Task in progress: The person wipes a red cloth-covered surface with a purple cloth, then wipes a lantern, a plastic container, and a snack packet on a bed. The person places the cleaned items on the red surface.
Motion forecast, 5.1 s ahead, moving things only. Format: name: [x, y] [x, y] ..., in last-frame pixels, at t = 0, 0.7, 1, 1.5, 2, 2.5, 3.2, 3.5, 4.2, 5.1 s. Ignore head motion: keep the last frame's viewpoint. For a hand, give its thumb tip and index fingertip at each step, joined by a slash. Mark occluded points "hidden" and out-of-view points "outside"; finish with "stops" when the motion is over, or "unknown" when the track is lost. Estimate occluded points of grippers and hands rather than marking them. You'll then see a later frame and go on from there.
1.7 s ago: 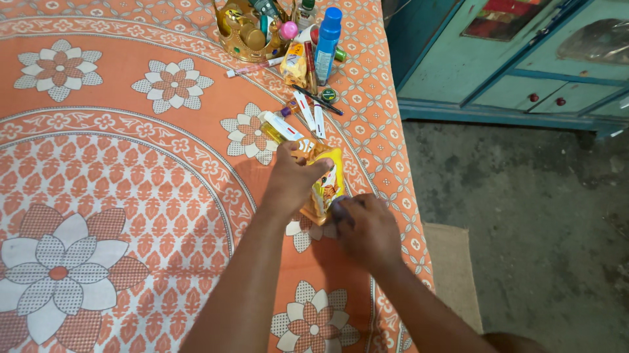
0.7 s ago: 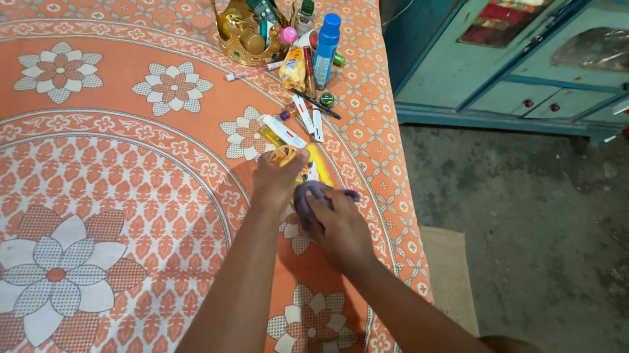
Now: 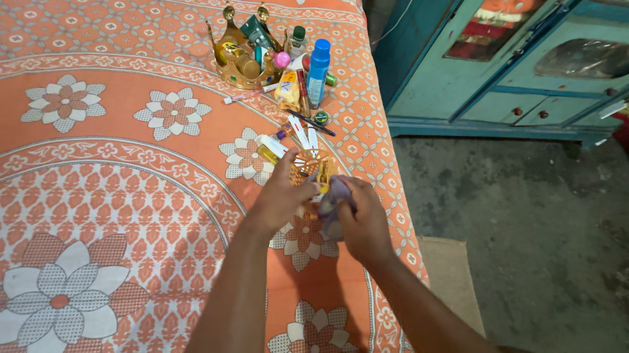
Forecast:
orange plastic holder with cat picture: [311, 178] [307, 185] [295, 171] [297, 194] [310, 188] [302, 171] [292, 177] [287, 171] [302, 190] [297, 199]
purple cloth: [334, 204] [329, 214] [324, 175] [324, 198] [327, 235] [312, 193] [305, 175] [314, 164] [340, 203] [315, 209]
left hand: [317, 184]/[297, 153] [301, 172]/[283, 157] [305, 163]/[281, 152] [285, 167]/[262, 166] [293, 169]/[288, 161] [295, 160]/[297, 150] [283, 156]/[293, 146] [270, 153]/[277, 142] [288, 162]/[273, 155] [298, 168]/[294, 167]
right hand: [341, 199]/[338, 178] [342, 205]/[339, 188] [306, 196]/[316, 162] [315, 224]/[306, 197] [337, 229]/[321, 209] [303, 208]/[307, 174] [303, 177]/[309, 147] [299, 187]/[301, 157] [342, 185]/[342, 179] [315, 202]/[317, 184]

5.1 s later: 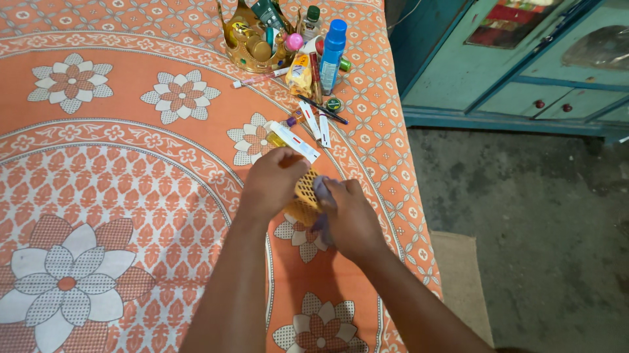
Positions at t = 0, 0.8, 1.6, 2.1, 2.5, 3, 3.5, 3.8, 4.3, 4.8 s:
orange plastic holder with cat picture: [306, 193] [323, 196] [305, 179] [329, 173] [336, 188] [325, 184] [321, 188] [307, 188] [320, 182] [316, 183]
purple cloth: [323, 204] [341, 207] [325, 192] [350, 197] [363, 200] [352, 178] [350, 160] [329, 161] [341, 209] [357, 195]
left hand: [307, 161]/[303, 160] [325, 168]/[319, 161] [298, 141]/[290, 155] [317, 157]/[302, 144] [334, 182]/[312, 154] [322, 165]/[307, 165] [315, 163]/[301, 167] [306, 155]/[307, 174] [322, 169]/[296, 164] [321, 163]/[293, 148]
right hand: [324, 197]/[326, 179] [345, 214]/[344, 203] [297, 224]/[331, 170] [335, 187]/[341, 167] [363, 173]/[357, 162] [342, 193]/[353, 163] [342, 173]/[360, 144] [314, 191]/[321, 161] [335, 233]/[328, 212] [352, 206]/[360, 177]

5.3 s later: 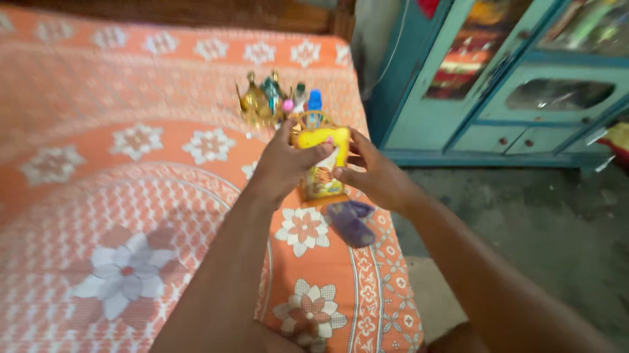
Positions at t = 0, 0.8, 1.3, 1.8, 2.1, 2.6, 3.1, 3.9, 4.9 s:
orange plastic holder with cat picture: [321, 164] [577, 78] outside outside outside outside outside outside outside
left hand: [329, 144]/[305, 116] [619, 54]/[575, 49] outside outside outside outside outside outside outside
right hand: [336, 172]/[345, 129] outside outside outside outside outside outside outside outside

